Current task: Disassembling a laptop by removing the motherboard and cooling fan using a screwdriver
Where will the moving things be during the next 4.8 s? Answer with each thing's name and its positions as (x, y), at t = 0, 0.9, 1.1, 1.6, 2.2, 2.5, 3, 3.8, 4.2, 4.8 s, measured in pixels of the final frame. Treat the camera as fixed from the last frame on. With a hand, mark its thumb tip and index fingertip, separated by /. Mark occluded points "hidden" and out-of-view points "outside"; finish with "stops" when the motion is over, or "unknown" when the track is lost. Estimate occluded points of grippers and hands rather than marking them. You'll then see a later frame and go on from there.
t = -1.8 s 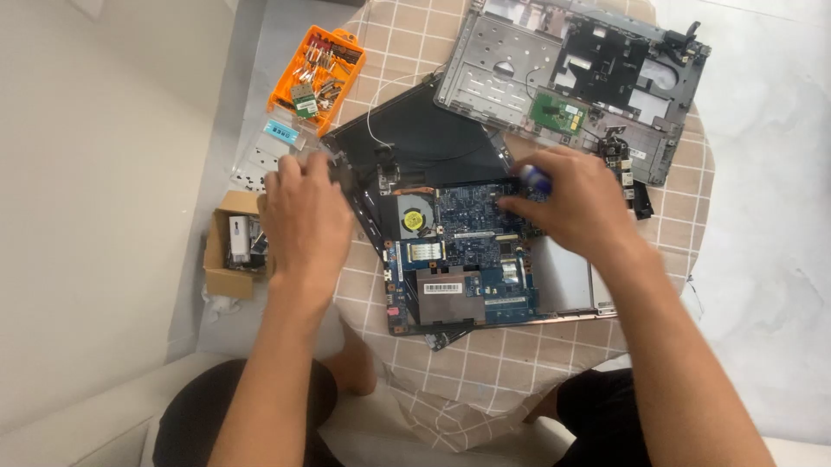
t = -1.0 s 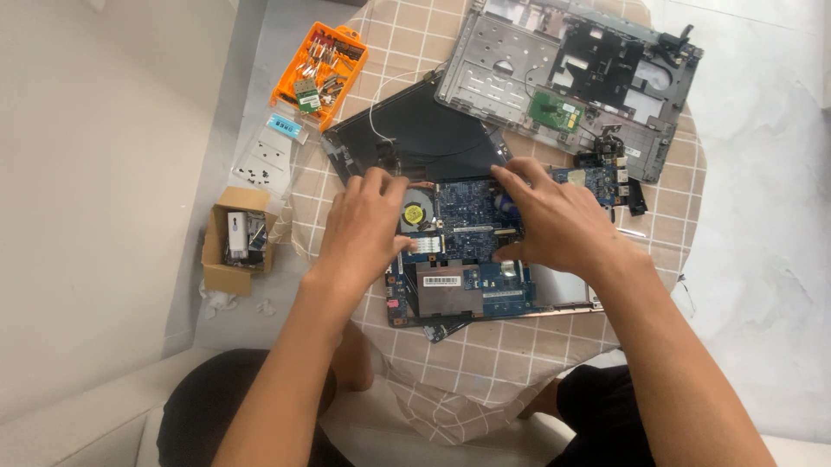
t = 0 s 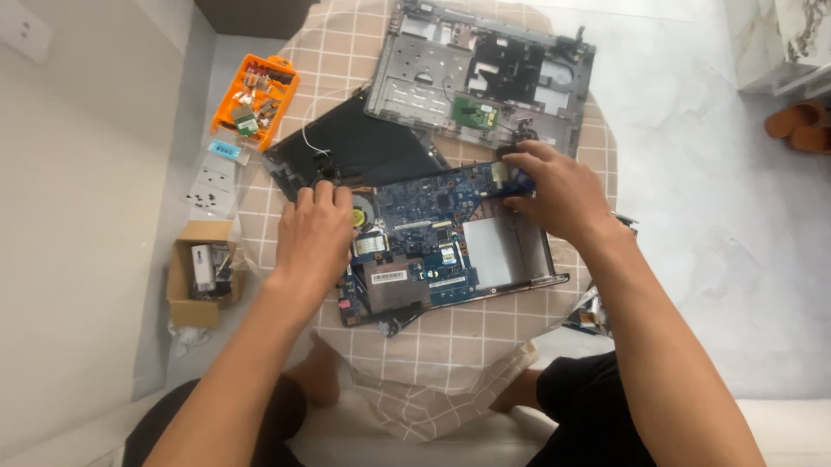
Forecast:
blue laptop motherboard with cooling fan: (432, 204) (443, 195) (443, 195) (452, 185) (432, 198) (432, 201) (431, 202) (428, 201) (425, 198) (424, 206)
blue-handled screwdriver: (521, 180) (486, 183) (492, 183) (526, 169) (531, 176) (539, 186) (537, 184) (525, 182) (496, 227) (367, 255)
left hand: (349, 239)/(337, 198) (435, 223)/(410, 172) (438, 213)/(411, 172) (440, 193)/(417, 171) (355, 195)/(341, 194) (344, 246)/(321, 201) (339, 237)/(334, 184) (346, 197)/(338, 190) (341, 190)/(345, 186) (347, 180)/(345, 175)
right hand: (511, 205)/(503, 161) (494, 209)/(471, 158) (494, 203)/(474, 155) (519, 183)/(490, 135) (505, 185)/(495, 137) (514, 192)/(503, 145) (514, 191)/(508, 143) (503, 190)/(494, 145) (471, 217)/(461, 195) (372, 260)/(358, 241)

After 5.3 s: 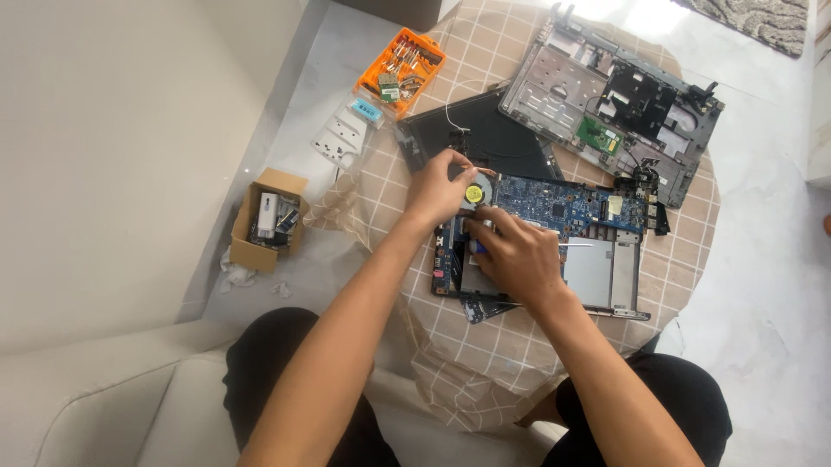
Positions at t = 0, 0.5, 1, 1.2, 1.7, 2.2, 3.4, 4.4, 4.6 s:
blue-handled screwdriver: (478, 245) (477, 248) (478, 248) (478, 247) (478, 247) (517, 250) (547, 238) (543, 235) (542, 233)
left hand: (476, 170)/(472, 166) (474, 173)/(471, 170) (475, 172)/(473, 168) (476, 170)/(474, 169) (474, 173)/(472, 169) (472, 173)/(469, 166) (475, 170)/(471, 163) (483, 222)/(474, 202) (483, 222)/(481, 208)
right hand: (478, 240)/(468, 227) (483, 240)/(473, 231) (482, 237)/(475, 234) (482, 235)/(476, 234) (482, 236)/(475, 233) (495, 234)/(498, 226) (524, 248)/(527, 214) stops

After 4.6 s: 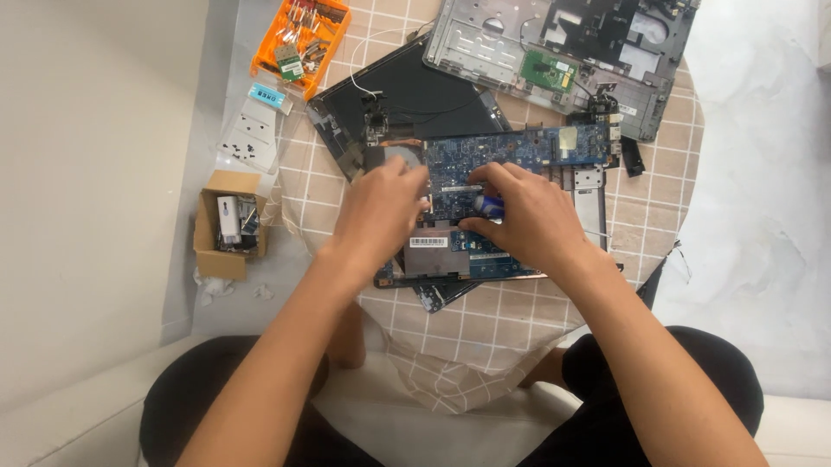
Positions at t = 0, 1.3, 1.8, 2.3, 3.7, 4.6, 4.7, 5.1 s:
blue laptop motherboard with cooling fan: (488, 162) (492, 159) (484, 171) (484, 170) (483, 177) (487, 179) (492, 176) (496, 174)
blue-handled screwdriver: (488, 205) (492, 201) (496, 178) (611, 200) hidden hidden hidden (634, 170)
left hand: (421, 204)/(416, 187) (418, 204)/(412, 188) (416, 210)/(408, 194) (418, 199)/(412, 198) (414, 201)/(405, 196) (356, 171)/(348, 175) (347, 182)/(350, 179) (423, 233)/(427, 201)
right hand: (473, 226)/(470, 181) (471, 226)/(474, 180) (474, 226)/(475, 136) (477, 237)/(470, 121) (476, 237)/(472, 142) (481, 239)/(476, 145) (485, 240)/(476, 147) (487, 237)/(473, 134)

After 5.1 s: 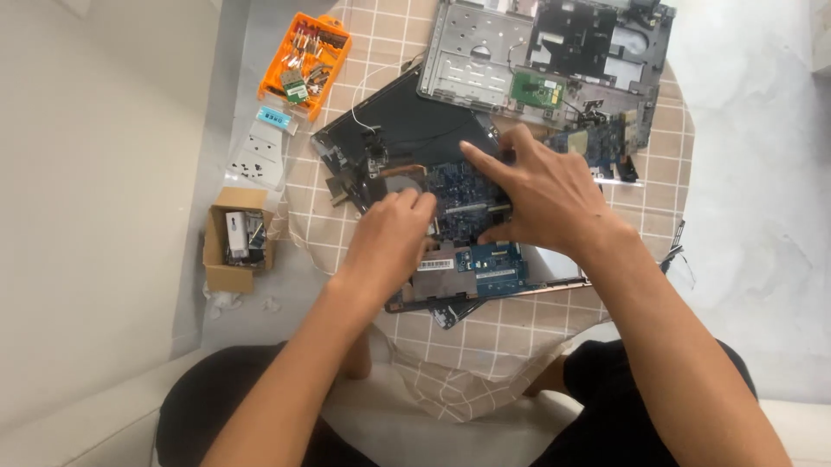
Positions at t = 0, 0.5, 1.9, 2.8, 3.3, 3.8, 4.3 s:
blue laptop motherboard with cooling fan: (488, 188) (490, 193) (514, 208) (517, 220) (508, 204) (508, 211) (512, 211)
blue-handled screwdriver: (615, 183) (494, 168) (505, 169) (521, 184) (485, 167) (488, 176) (503, 172)
left hand: (422, 245)/(424, 215) (416, 228)/(418, 224) (434, 236)/(431, 245) (425, 252)/(428, 251) (439, 256)/(438, 237) (446, 252)/(442, 251) (449, 252)/(443, 254)
right hand: (481, 248)/(464, 152) (467, 190)/(482, 163) (481, 204)/(502, 176) (493, 214)/(508, 181) (473, 206)/(495, 156) (476, 214)/(502, 167) (485, 208)/(500, 169)

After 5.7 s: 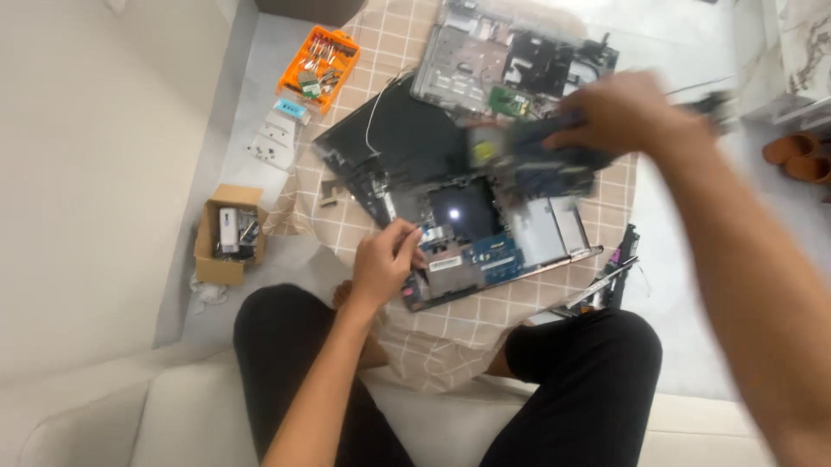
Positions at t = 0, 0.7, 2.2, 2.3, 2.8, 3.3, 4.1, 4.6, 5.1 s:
blue laptop motherboard with cooling fan: (565, 153) (568, 196) (561, 208) (565, 211) (569, 209) (603, 245) (497, 191) (405, 51) (408, 35)
blue-handled screwdriver: (574, 118) (615, 168) (617, 189) (623, 192) (626, 189) (592, 178) (541, 162) (565, 213) (461, 223)
left hand: (419, 233)/(420, 245) (429, 249)/(430, 240) (455, 232)/(450, 224) (468, 223)/(467, 222) (555, 299)/(540, 257) (605, 375)/(573, 310) (459, 219)/(455, 210) (370, 102)/(380, 108) (380, 66)/(390, 82)
right hand: (549, 142)/(575, 132) (571, 184)/(604, 184) (569, 202)/(592, 189) (572, 209)/(595, 200) (567, 214)/(582, 200) (577, 241)/(572, 201) (500, 192)/(515, 168) (534, 221)/(527, 211) (447, 237)/(436, 218)

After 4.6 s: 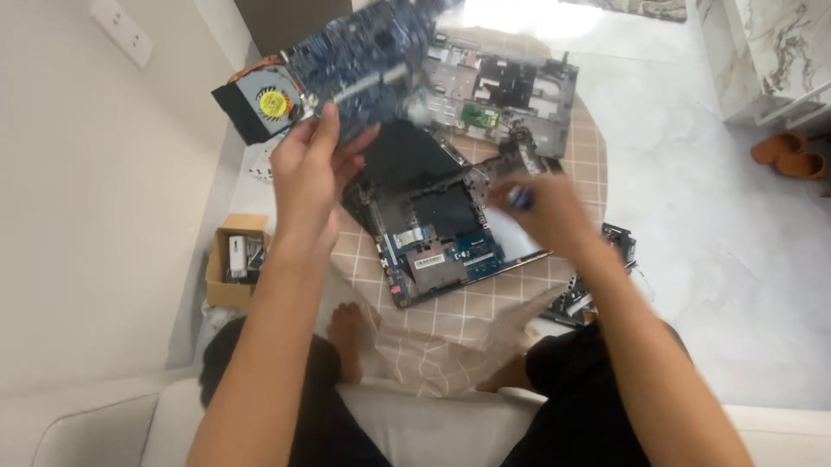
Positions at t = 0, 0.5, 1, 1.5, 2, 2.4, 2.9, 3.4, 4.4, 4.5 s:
blue laptop motherboard with cooling fan: (357, 65) (366, 56) (359, 59) (356, 61) (371, 65) (374, 57) (361, 51) (367, 51) (491, 78) (489, 80)
blue-handled screwdriver: (521, 198) (434, 219) (412, 281) (556, 185) (472, 261) (461, 255) (437, 245) (449, 229) (559, 135) (555, 134)
laptop bottom case: (465, 228) (465, 228) (465, 228) (465, 228) (460, 225) (456, 222) (442, 209) (448, 203) stops
left hand: (331, 105)/(344, 114) (344, 82)/(356, 96) (346, 83)/(349, 101) (331, 79)/(339, 86) (350, 81)/(356, 86) (351, 76)/(356, 82) (335, 78)/(343, 81) (336, 77)/(345, 81) (457, 116)/(450, 124) (457, 119)/(452, 127)
right hand: (495, 208)/(488, 200) (422, 232)/(411, 216) (420, 286)/(381, 259) (525, 192)/(534, 187) (460, 289)/(448, 229) (453, 288)/(445, 231) (426, 275)/(423, 217) (429, 259)/(426, 209) (522, 130)/(515, 118) (519, 128)/(514, 114)

